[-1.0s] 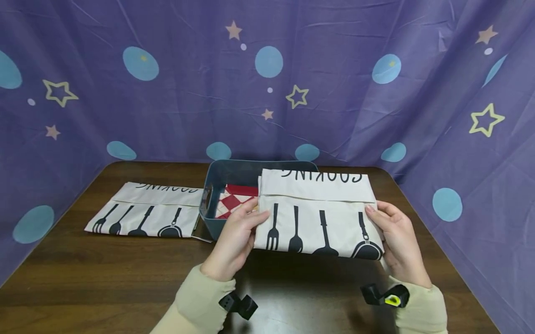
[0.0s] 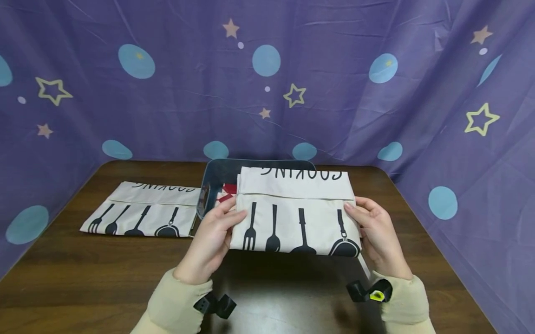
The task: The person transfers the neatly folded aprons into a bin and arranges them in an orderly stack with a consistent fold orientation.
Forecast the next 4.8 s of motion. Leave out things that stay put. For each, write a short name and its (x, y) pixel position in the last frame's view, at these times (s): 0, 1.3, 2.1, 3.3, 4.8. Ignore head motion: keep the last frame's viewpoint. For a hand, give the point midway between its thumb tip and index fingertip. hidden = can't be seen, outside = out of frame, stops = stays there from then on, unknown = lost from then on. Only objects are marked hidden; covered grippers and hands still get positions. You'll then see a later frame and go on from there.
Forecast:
folded white apron with utensil print: (296, 210) (283, 202) (277, 201) (273, 190) (266, 182)
left hand: (241, 203) (228, 196) (223, 194) (217, 186) (211, 172)
right hand: (339, 202) (328, 194) (320, 194) (322, 185) (311, 175)

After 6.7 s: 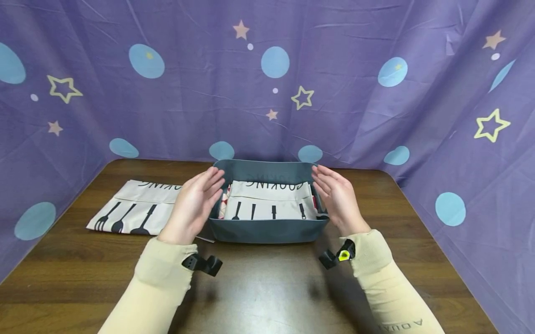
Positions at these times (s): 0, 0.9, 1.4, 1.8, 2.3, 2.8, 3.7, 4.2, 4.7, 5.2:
left hand: (207, 169) (190, 167) (186, 171) (186, 174) (183, 175) (178, 180) (160, 193) (150, 195) (140, 198) (136, 198)
right hand: (313, 171) (300, 170) (290, 176) (282, 184) (269, 192) (255, 204) (236, 221) (225, 230) (213, 239) (201, 246)

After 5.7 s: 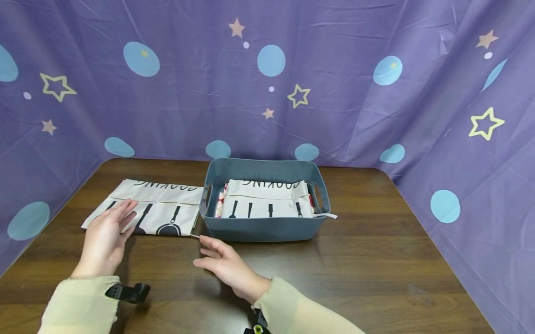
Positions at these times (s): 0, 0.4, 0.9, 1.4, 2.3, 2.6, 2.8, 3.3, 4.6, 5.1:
folded white apron with utensil print: (148, 207) (148, 207) (148, 207) (148, 207) (150, 207) (150, 206) (149, 207) (150, 207) (142, 216) (138, 221)
left hand: (123, 200) (115, 202) (108, 203) (93, 208) (78, 213) (80, 213) (80, 213) (80, 215) (70, 226) (69, 232)
right hand: (191, 250) (187, 246) (186, 244) (186, 242) (186, 238) (183, 239) (182, 239) (178, 239) (179, 243) (180, 248)

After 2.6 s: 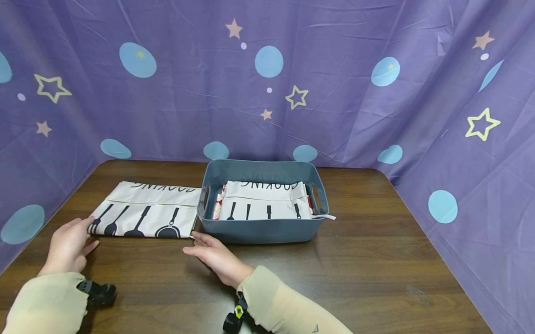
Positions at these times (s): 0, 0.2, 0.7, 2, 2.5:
folded white apron with utensil print: (147, 209) (147, 209) (147, 209) (139, 218) (135, 224)
left hand: (76, 216) (76, 216) (76, 217) (66, 229) (64, 235)

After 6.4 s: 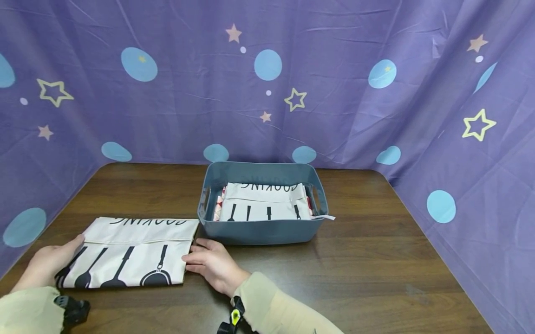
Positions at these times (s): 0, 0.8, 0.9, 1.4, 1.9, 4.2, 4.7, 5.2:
folded white apron with utensil print: (133, 250) (132, 251) (132, 251) (132, 251) (132, 252) (121, 248) (122, 246) (125, 240)
right hand: (185, 250) (180, 251) (177, 251) (181, 249) (178, 250) (168, 243) (169, 241) (175, 231)

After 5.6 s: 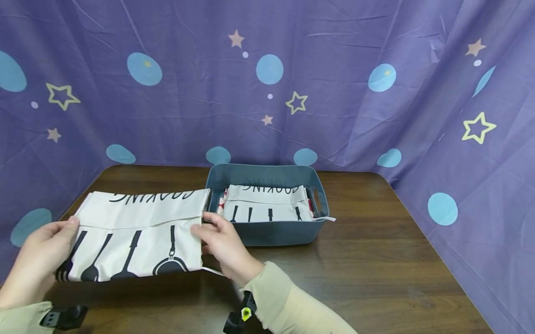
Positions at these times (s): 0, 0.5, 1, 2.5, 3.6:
folded white apron with utensil print: (139, 234) (152, 231) (163, 231) (195, 233) (215, 221)
left hand: (66, 222) (82, 218) (102, 220) (135, 225) (153, 210)
right hand: (188, 221) (193, 219) (204, 216) (241, 218) (263, 206)

